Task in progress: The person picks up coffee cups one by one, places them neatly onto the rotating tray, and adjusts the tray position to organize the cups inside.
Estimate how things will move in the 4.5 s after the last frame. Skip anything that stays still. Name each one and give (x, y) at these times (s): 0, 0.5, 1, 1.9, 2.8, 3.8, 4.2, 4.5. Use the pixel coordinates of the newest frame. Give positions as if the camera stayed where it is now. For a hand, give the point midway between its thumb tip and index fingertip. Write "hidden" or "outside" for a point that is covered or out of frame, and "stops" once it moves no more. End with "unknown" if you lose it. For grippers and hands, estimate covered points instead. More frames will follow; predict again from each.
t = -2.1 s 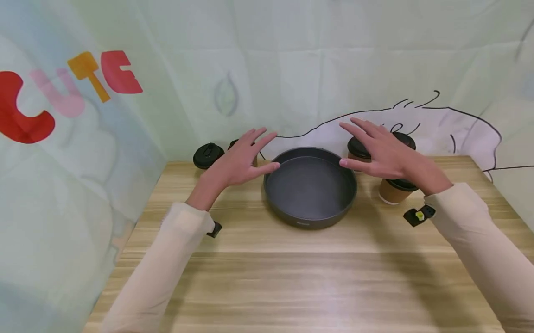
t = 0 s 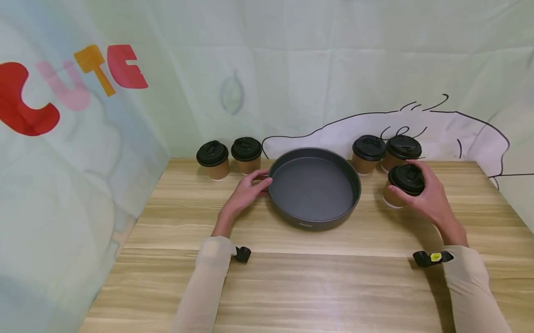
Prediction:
brown coffee cup with black lid: (403, 186) (402, 182) (393, 160) (315, 165) (283, 184) stops
right hand: (386, 174) (385, 170) (375, 152) (298, 157) (265, 179) (339, 169) (346, 181) (344, 183)

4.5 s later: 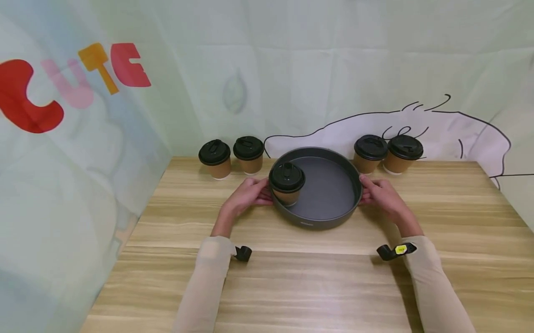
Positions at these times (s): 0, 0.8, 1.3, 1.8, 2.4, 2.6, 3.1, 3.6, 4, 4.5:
brown coffee cup with black lid: (287, 184) (284, 176) (285, 169) (286, 166) (288, 163) stops
right hand: (346, 182) (345, 185) (347, 193) (346, 192) (347, 191) (349, 190) (390, 175) (397, 145) (386, 147) (388, 151)

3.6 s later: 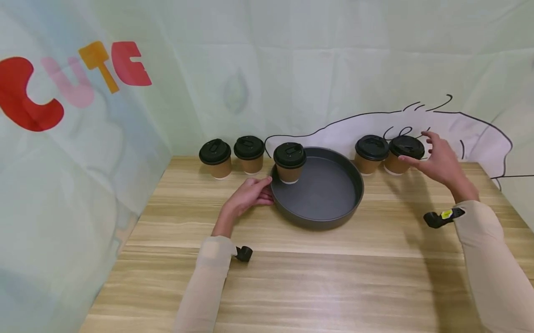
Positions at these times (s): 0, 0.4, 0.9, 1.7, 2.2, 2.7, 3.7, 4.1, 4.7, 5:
brown coffee cup with black lid: (403, 155) (400, 155) (401, 159) (416, 147) (393, 135) (343, 157) (297, 188) (292, 190) (288, 189) (288, 189)
right hand: (398, 145) (387, 148) (389, 151) (402, 139) (378, 129) (327, 152) (281, 185) (276, 186) (272, 184) (271, 183)

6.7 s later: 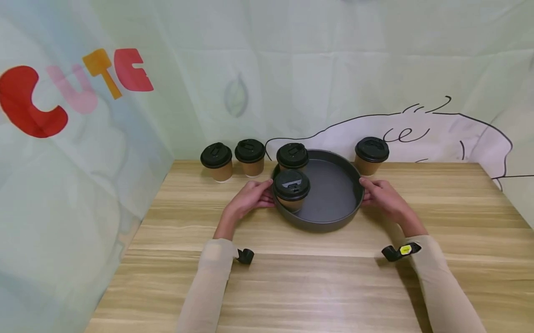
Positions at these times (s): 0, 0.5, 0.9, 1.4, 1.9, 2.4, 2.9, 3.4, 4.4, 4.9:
brown coffee cup with black lid: (292, 159) (297, 157) (301, 157) (302, 158) stops
brown coffee cup with black lid: (291, 190) (288, 185) (287, 182) (286, 181) stops
brown coffee cup with black lid: (370, 156) (370, 156) (370, 156) (370, 156) (370, 156) (370, 156) (369, 157) (369, 156) (358, 146) (333, 173)
right hand: (345, 184) (348, 188) (349, 192) (347, 186) (357, 181) (372, 145) (358, 148) (358, 148) (346, 139) (318, 168)

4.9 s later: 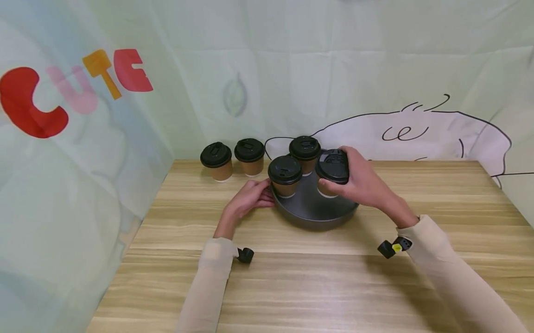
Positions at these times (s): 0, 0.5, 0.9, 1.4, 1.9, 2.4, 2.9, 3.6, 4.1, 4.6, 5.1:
brown coffee cup with black lid: (305, 155) (305, 155) (305, 155) (305, 155) (305, 155) (306, 155) (313, 154) (321, 155) (328, 157) (332, 158) (335, 159)
brown coffee cup with black lid: (285, 176) (285, 176) (285, 176) (285, 176) (285, 176) (284, 174) (286, 167) (290, 160) (295, 158) (299, 156) (301, 156)
brown coffee cup with black lid: (332, 172) (311, 195) (306, 198) (307, 198) (307, 198) (306, 198) (298, 194) (291, 188) (287, 184) (286, 180) (286, 177)
right hand: (318, 167) (295, 191) (290, 193) (307, 174) (344, 175) (342, 181) (346, 185) (346, 190) (347, 192) (347, 186) (347, 185)

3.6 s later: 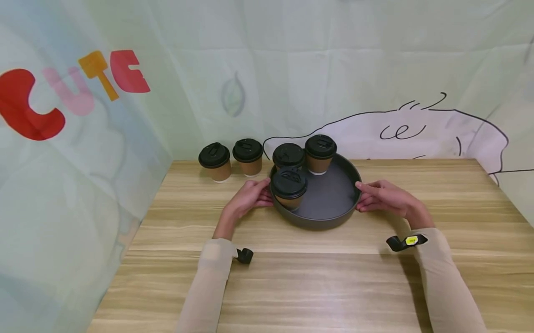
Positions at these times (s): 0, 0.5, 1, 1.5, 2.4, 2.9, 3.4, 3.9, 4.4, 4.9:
brown coffee cup with black lid: (320, 154) (326, 156) (330, 157) stops
brown coffee cup with black lid: (289, 160) (294, 157) (297, 156) stops
brown coffee cup with black lid: (290, 188) (286, 184) (284, 180) stops
left hand: (263, 186) (264, 185) (263, 185) (263, 185) (262, 185) (261, 184) (243, 169) (207, 147) (206, 147) (209, 153)

